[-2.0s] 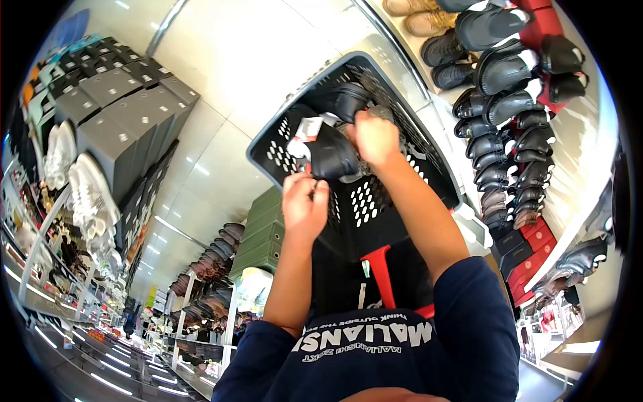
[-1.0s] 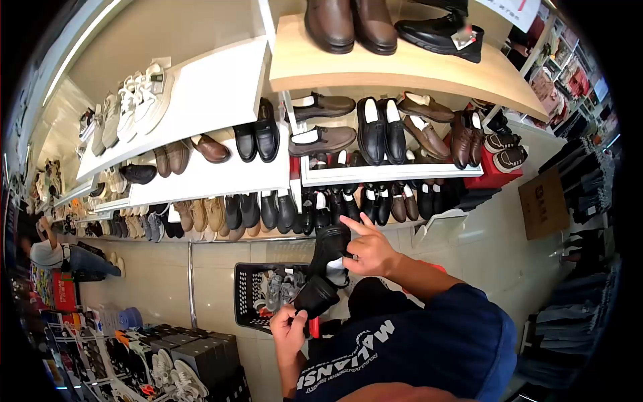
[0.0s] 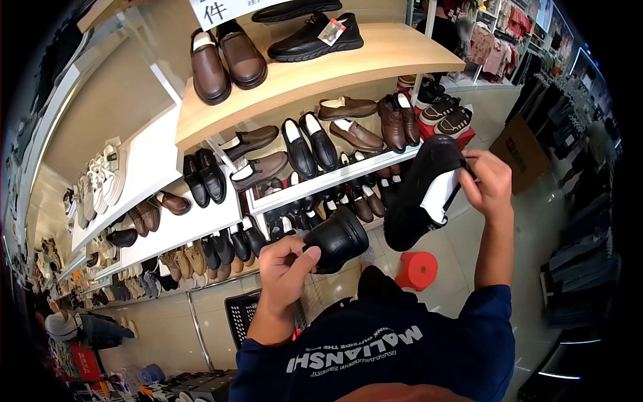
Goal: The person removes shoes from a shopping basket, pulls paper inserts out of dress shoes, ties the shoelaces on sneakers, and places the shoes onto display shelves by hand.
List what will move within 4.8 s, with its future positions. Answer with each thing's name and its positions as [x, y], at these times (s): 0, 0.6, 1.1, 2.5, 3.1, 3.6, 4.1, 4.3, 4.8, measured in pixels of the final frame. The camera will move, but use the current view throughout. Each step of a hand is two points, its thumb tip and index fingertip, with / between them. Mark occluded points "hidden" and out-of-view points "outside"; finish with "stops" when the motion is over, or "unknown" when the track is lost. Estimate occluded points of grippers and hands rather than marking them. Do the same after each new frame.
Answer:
black leather loafer: [423, 193] [400, 3] [387, 20] [397, 17] [397, 17] [397, 17] [388, 23] [389, 26] [385, 32]
black leather loafer with tag: [335, 241] [430, 99] [429, 54] [455, 45] [441, 17] [417, 18] stops
left hand: [316, 249]/[308, 261] [409, 103]/[402, 110] [400, 52]/[400, 59] [449, 38]/[448, 44] [446, 64]/[435, 31] [432, 52]/[421, 25] [408, 51]/[381, 29] [416, 53]/[389, 30] [402, 85]/[393, 75]
right hand: [461, 169]/[470, 168] outside outside [442, 105]/[462, 81] [443, 48]/[443, 32] [424, 34]/[423, 26] [422, 53]/[424, 25] stops

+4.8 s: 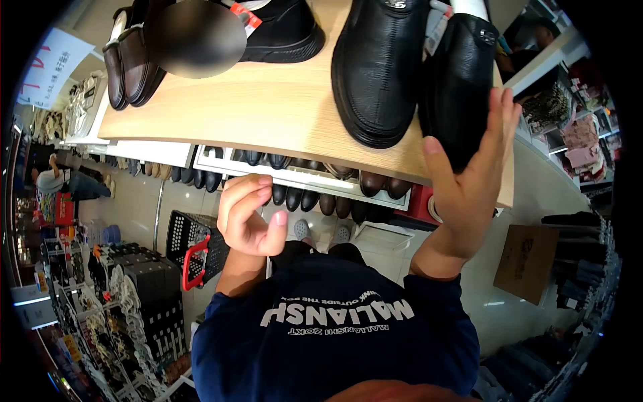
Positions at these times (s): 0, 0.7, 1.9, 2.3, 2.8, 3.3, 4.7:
black leather loafer with tag: [460, 75] [391, 77] hidden hidden hidden hidden hidden
black shopping basket with red handle: [196, 246] [179, 247] [166, 240] [156, 238] [148, 236] [138, 223] [119, 214]
left hand: [287, 204]/[268, 186] [191, 269]/[170, 265] [190, 271]/[191, 272] [178, 266]/[180, 268] [179, 262]/[182, 263] [159, 251]/[161, 252] [139, 227]/[143, 230]
right hand: [429, 141]/[493, 90] [341, 223]/[359, 213] [179, 245]/[180, 239] [177, 244]/[179, 235] [168, 256]/[174, 251] [155, 251]/[161, 246] [134, 228]/[138, 223]

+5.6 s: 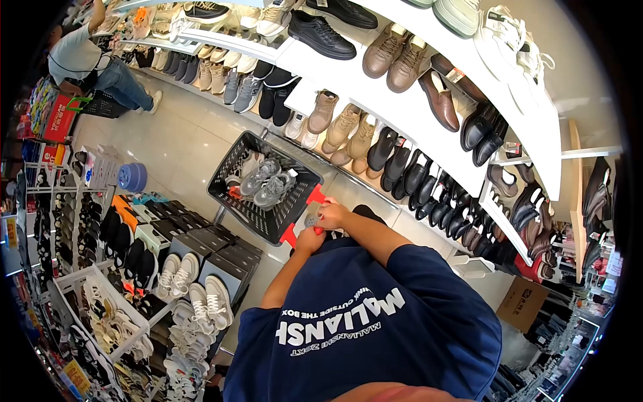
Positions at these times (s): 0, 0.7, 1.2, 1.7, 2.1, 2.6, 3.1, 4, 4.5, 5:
black shopping basket with red handle: [265, 186] [265, 186] [266, 186] [271, 185] [279, 189] [305, 204] [343, 231] [385, 267] [409, 271] [412, 270]
left hand: [324, 232]/[318, 231] [325, 231]/[317, 229] [327, 233]/[319, 230] [331, 233]/[324, 230] [332, 237]/[323, 238] [339, 252]/[327, 250] [366, 271]/[356, 270] [402, 300]/[391, 298] [437, 290]/[421, 283] [441, 290]/[424, 282]
right hand: [317, 228]/[320, 218] [314, 223]/[319, 215] [317, 226]/[322, 219] [321, 226]/[326, 220] [329, 230]/[328, 220] [359, 252]/[346, 235] [389, 274]/[377, 255] [419, 304]/[413, 286] [477, 264]/[475, 257] [475, 278]/[474, 273]

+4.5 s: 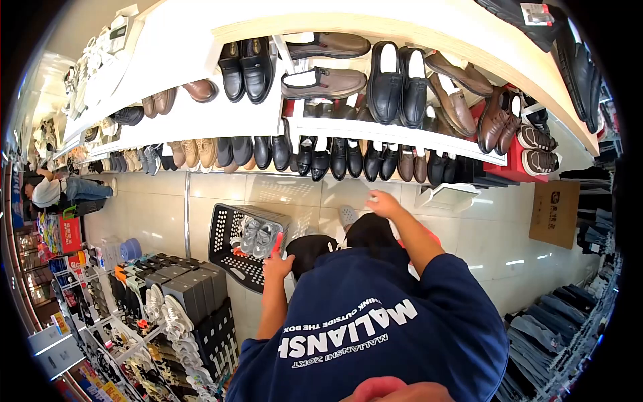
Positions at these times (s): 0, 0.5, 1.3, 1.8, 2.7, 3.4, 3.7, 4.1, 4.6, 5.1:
black shopping basket with red handle: [248, 245] [255, 243] [265, 240] stops
black slip-on shoe: [384, 82] [384, 82] [384, 82] [384, 105] [382, 100] [393, 127] [379, 139] [370, 144] [354, 147] [336, 155]
black slip-on shoe with tag: [413, 87] [413, 87] [413, 87] [413, 87] [416, 102] [434, 131] [425, 134] [416, 139] [398, 135] [395, 128]
white paper shoe insert: [416, 64] [416, 64] hidden hidden hidden hidden hidden hidden [412, 133] [402, 139]
left hand: [293, 258]/[272, 255] [302, 256]/[285, 251] [374, 141]/[360, 134] [390, 121]/[366, 108] [389, 113]/[376, 106] [394, 179]/[387, 133] [375, 181]/[383, 149] [367, 197]/[363, 151] [351, 156]/[337, 142] [338, 183]/[327, 136]
right hand: [365, 202]/[369, 194] [378, 222]/[381, 216] [437, 141]/[440, 132] [455, 125]/[454, 126] [411, 111]/[416, 105] [438, 171]/[418, 137] [422, 179]/[411, 142] [424, 164]/[403, 141] [397, 164]/[402, 138] [407, 161]/[426, 124]

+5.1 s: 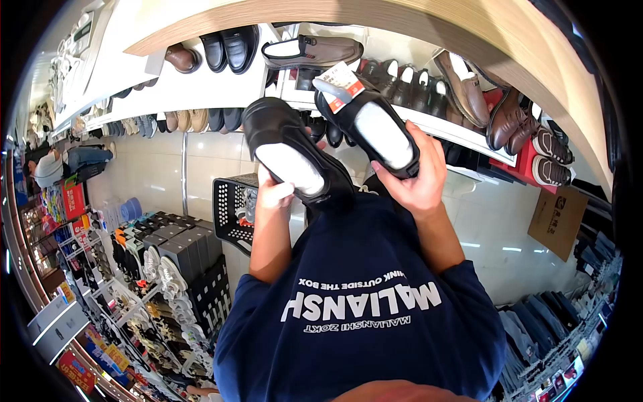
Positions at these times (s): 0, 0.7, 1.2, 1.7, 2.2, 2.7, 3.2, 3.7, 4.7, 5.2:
black slip-on shoe: [293, 156] [297, 249] [296, 250] [298, 253] [303, 255] [307, 256] [308, 257] [303, 253] [296, 246] [302, 247]
black slip-on shoe with tag: [370, 126] [330, 189] [315, 187] [319, 193] [328, 196] [330, 191] [329, 196] [333, 196] [337, 184] [338, 186]
white paper shoe insert: [383, 135] [343, 186] [335, 189] [340, 184] [350, 190] [347, 177] [354, 188] [362, 185] [423, 197] [436, 167]
left hand: [294, 186]/[292, 127] [331, 210]/[328, 144] [323, 216]/[341, 159] [327, 223]/[341, 175] [331, 225]/[345, 186] [335, 223]/[347, 191] [330, 229]/[343, 179] [329, 224]/[342, 161] [303, 186]/[323, 152] [319, 188]/[339, 156]
right hand: [383, 163]/[411, 124] [362, 211]/[369, 166] [339, 200]/[332, 175] [337, 195]/[330, 169] [348, 193]/[344, 170] [342, 192]/[344, 164] [357, 200]/[355, 171] [367, 216]/[383, 159] [429, 217]/[403, 173] [374, 178]/[340, 178]

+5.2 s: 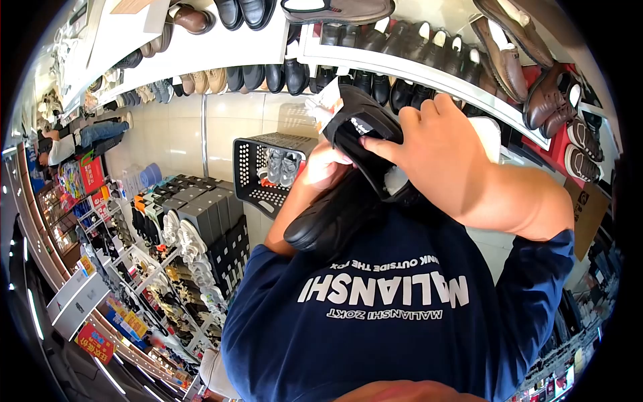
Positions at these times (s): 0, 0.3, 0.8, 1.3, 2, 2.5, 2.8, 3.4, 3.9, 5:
black slip-on shoe: [329, 217] [330, 223] [331, 230] [333, 227] [337, 217] [335, 218] [335, 220] [331, 224] [334, 230] [337, 235]
black slip-on shoe with tag: [374, 149] [369, 152] [372, 165] [388, 165] [377, 151] [379, 150] [380, 153] [374, 148] [365, 151] [362, 155]
white paper shoe insert: [484, 139] [477, 145] [479, 156] [490, 188] [385, 150] [382, 160] [384, 170] [350, 159] hidden hidden
left hand: [350, 150]/[373, 115] [347, 167]/[365, 129] [346, 164]/[358, 130] [345, 153]/[369, 129] [360, 170]/[377, 118] [353, 168]/[369, 128] [349, 173]/[369, 130] [334, 134]/[351, 116] [350, 186]/[367, 131] [358, 188]/[364, 140]
right hand: [414, 143]/[375, 139] [404, 152]/[377, 143] [408, 171]/[381, 153] [467, 236]/[537, 168] [370, 178]/[366, 108] [374, 162]/[347, 90] [366, 144]/[353, 87] [391, 171]/[390, 145] [390, 190]/[389, 132] [378, 183]/[393, 131]

